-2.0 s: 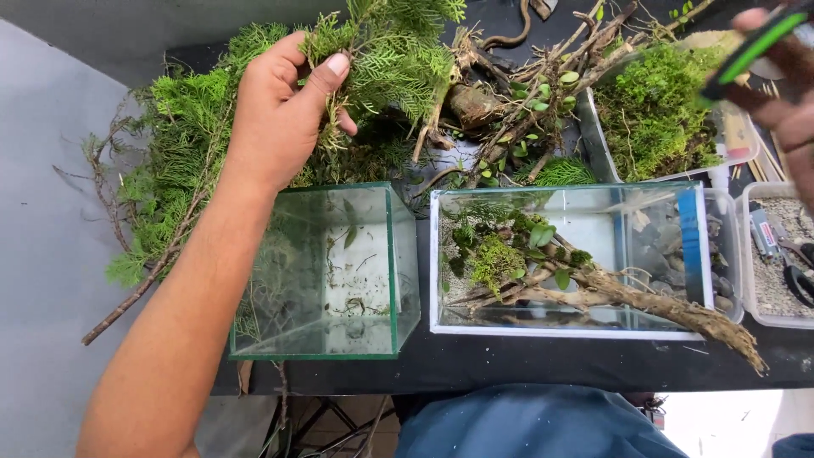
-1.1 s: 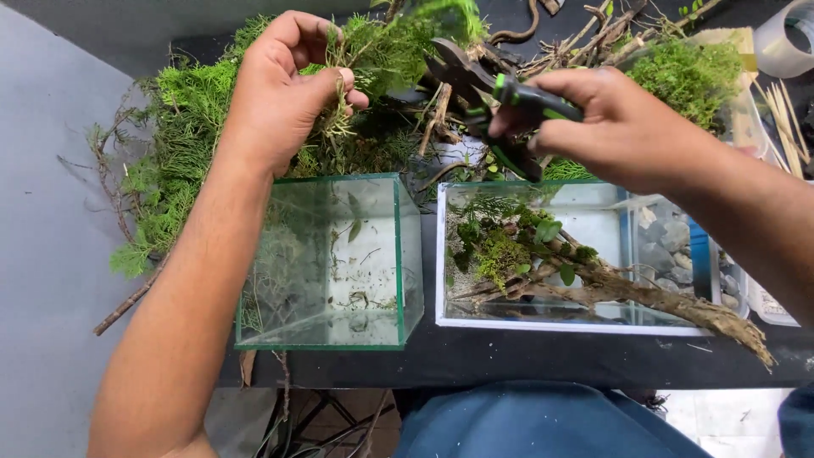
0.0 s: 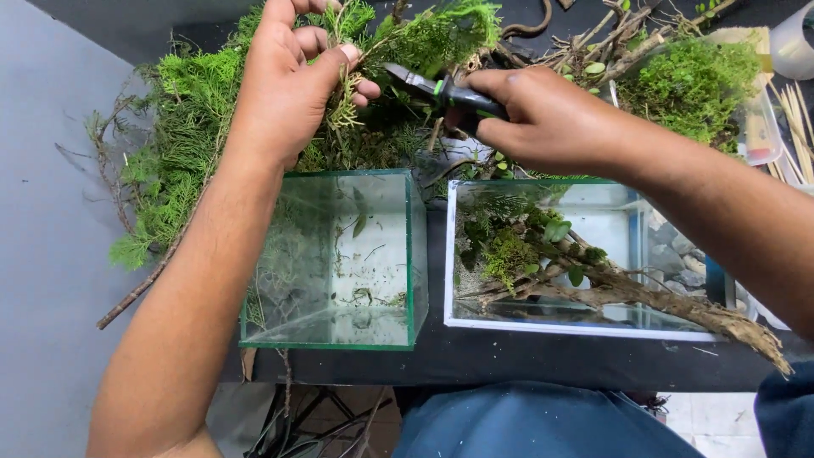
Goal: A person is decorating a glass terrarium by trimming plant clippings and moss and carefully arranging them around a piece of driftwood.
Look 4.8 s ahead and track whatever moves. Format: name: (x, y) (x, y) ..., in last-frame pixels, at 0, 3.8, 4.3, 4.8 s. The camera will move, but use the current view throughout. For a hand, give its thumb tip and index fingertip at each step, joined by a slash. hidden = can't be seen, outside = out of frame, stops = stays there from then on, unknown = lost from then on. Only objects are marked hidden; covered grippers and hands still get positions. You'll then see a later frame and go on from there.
small green conifer sprig: (439, 32) (506, 60) (507, 74) (586, 14)
large leafy conifer branch: (203, 131) (263, 127) stops
left hand: (349, 48)/(333, 15) (496, 122)/(512, 91) (472, 77)/(482, 80) (526, 10)/outside

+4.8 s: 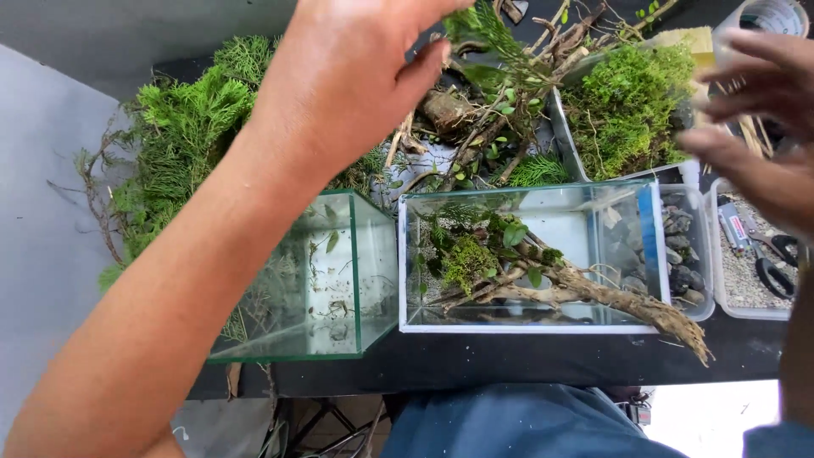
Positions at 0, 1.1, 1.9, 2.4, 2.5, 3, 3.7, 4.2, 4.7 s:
small green conifer sprig: (490, 36) (470, 9) (477, 25) (493, 18) (514, 10) (456, 121) (521, 206) (582, 186) (578, 222)
left hand: (438, 35)/outside (482, 46)/(496, 48) (481, 74)/(495, 56) (476, 73)/(447, 19) (442, 45)/(422, 29) (451, 95)/(452, 58) (455, 233)/(498, 192) (517, 213)/(549, 178) (495, 221)/(574, 186)
right hand: (680, 137)/(728, 29) (522, 76)/(522, 56) (512, 57)/(511, 22) (505, 46)/(522, 26) (505, 36)/(526, 33) (469, 166)/(472, 123) (510, 240)/(491, 210) (563, 229)/(552, 200) (568, 242)/(543, 214)

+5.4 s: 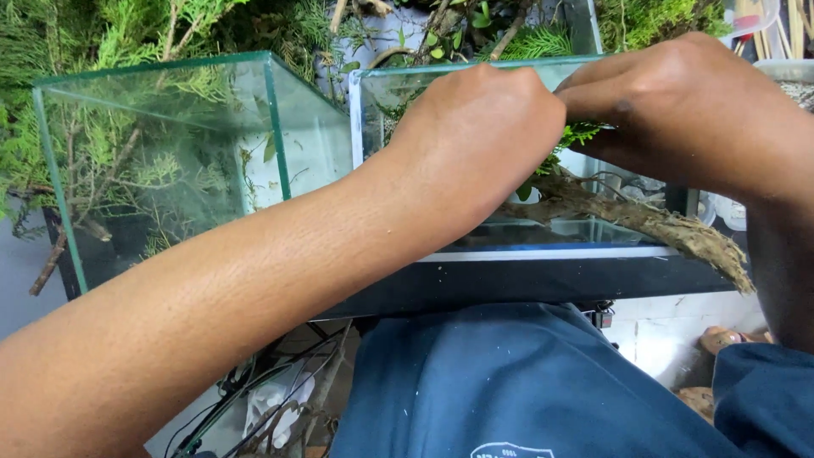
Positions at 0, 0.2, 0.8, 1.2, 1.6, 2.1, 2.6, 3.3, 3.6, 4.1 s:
small green conifer sprig: (572, 137) (565, 148) (555, 151) (551, 151) (549, 147) (551, 150) (555, 158) (562, 155) (546, 160) (545, 170)
left hand: (484, 130)/(507, 145) (485, 124)/(502, 138) (493, 129)/(507, 128) (477, 130)/(496, 132) (466, 132)/(491, 134) (471, 127)/(486, 141) (483, 128)/(499, 144) (518, 128)/(519, 126) (494, 134)/(486, 124) (482, 144)/(481, 142)
right hand: (608, 136)/(559, 117) (601, 120)/(554, 117) (620, 124)/(591, 132) (617, 121)/(575, 134) (626, 120)/(554, 128) (607, 118)/(570, 132) (607, 124)/(586, 140) (603, 132)/(584, 133) (605, 129)/(556, 130) (615, 141)/(567, 146)

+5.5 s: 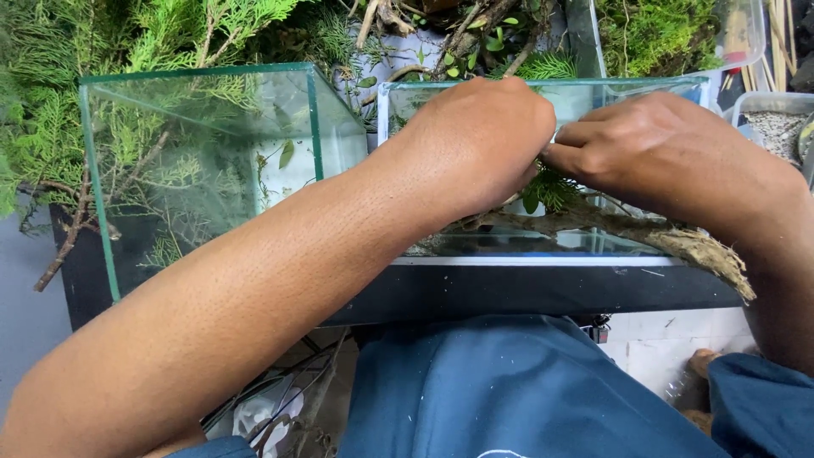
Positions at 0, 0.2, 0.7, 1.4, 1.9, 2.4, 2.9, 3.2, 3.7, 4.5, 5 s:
small green conifer sprig: (549, 187) (563, 193) (550, 186) (542, 184) (528, 182) (522, 185) (520, 182) (520, 177) (539, 166) (541, 113) (542, 109)
left hand: (510, 157)/(500, 151) (556, 188)/(521, 154) (497, 152)/(505, 163) (463, 143)/(477, 160) (459, 141)/(476, 153) (456, 147)/(474, 155) (457, 143)/(473, 153) (460, 147)/(470, 152) (522, 179)/(492, 152) (502, 122)/(482, 114) (457, 129)/(467, 136)
right hand: (607, 147)/(577, 161) (595, 156)/(585, 171) (605, 153)/(590, 164) (589, 158)/(586, 172) (588, 149)/(574, 157) (591, 148)/(575, 157) (584, 154)/(565, 158) (585, 154)/(574, 153) (588, 149)/(575, 148) (620, 150)/(593, 137) (596, 143)/(600, 142)

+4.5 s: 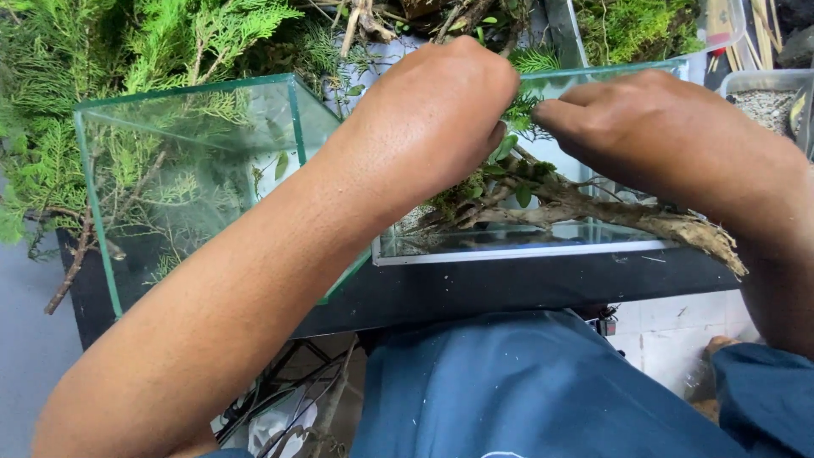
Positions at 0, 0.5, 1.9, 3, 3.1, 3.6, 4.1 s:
left hand: (481, 124)/(461, 117) (438, 133)/(449, 139) (432, 138)/(450, 148) (429, 136)/(451, 152) (429, 138)/(448, 155) (430, 140)/(447, 153) (424, 138)/(445, 160)
right hand: (600, 143)/(572, 132) (576, 137)/(580, 136) (576, 137)/(543, 130) (602, 123)/(561, 117) (606, 122)/(560, 118) (599, 125)/(559, 117) (588, 120)/(594, 120)

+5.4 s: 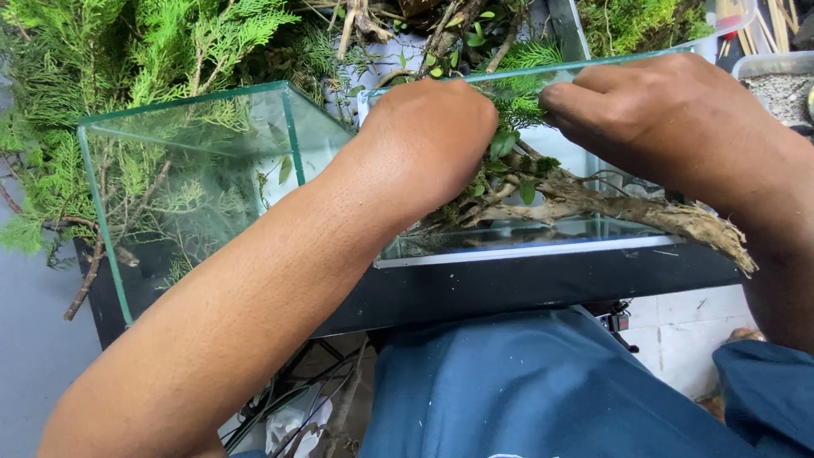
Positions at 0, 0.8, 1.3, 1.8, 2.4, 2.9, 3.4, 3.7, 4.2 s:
small green conifer sprig: (516, 102) (517, 103) (526, 104) (525, 106) (554, 89) (637, 56) (655, 129) (659, 150) (659, 150)
left hand: (422, 138)/(439, 160) (426, 142)/(442, 160) (485, 90)/(480, 87) (481, 76)/(485, 70) (580, 132)/(533, 62) (587, 82)/(606, 37) (565, 42)/(552, 30) (534, 66)/(511, 62) (528, 71)/(512, 62)
right hand: (581, 115)/(591, 116) (582, 115)/(585, 117) (604, 115)/(589, 119) (585, 119)/(583, 117) (620, 97)/(611, 72) (639, 96)/(634, 21) unknown

